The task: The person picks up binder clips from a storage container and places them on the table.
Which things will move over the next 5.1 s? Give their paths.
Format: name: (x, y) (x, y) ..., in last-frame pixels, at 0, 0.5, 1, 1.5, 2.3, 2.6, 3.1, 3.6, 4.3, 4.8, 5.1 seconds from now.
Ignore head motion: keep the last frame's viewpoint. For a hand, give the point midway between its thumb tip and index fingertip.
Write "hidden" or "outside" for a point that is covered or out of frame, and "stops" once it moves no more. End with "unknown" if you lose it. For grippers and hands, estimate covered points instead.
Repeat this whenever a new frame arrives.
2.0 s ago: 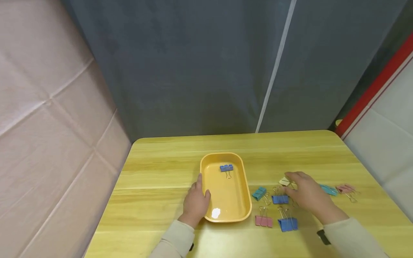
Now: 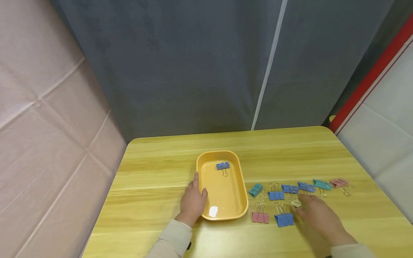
right hand: (298, 203) (298, 207) (298, 209) (298, 210) (298, 211) (297, 211) (299, 207) (293, 195) (263, 176) (239, 168) (229, 166)

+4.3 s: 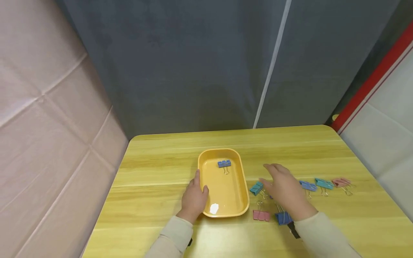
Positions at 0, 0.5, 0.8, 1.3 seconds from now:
right hand: (264, 174) (240, 166) (231, 164) (223, 163)

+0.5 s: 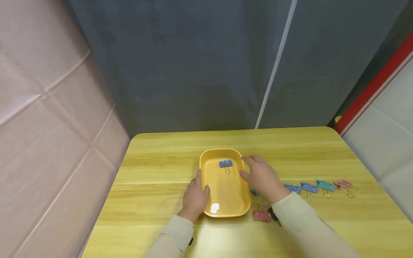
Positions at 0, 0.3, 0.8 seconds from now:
right hand: (242, 166) (233, 164) (224, 163)

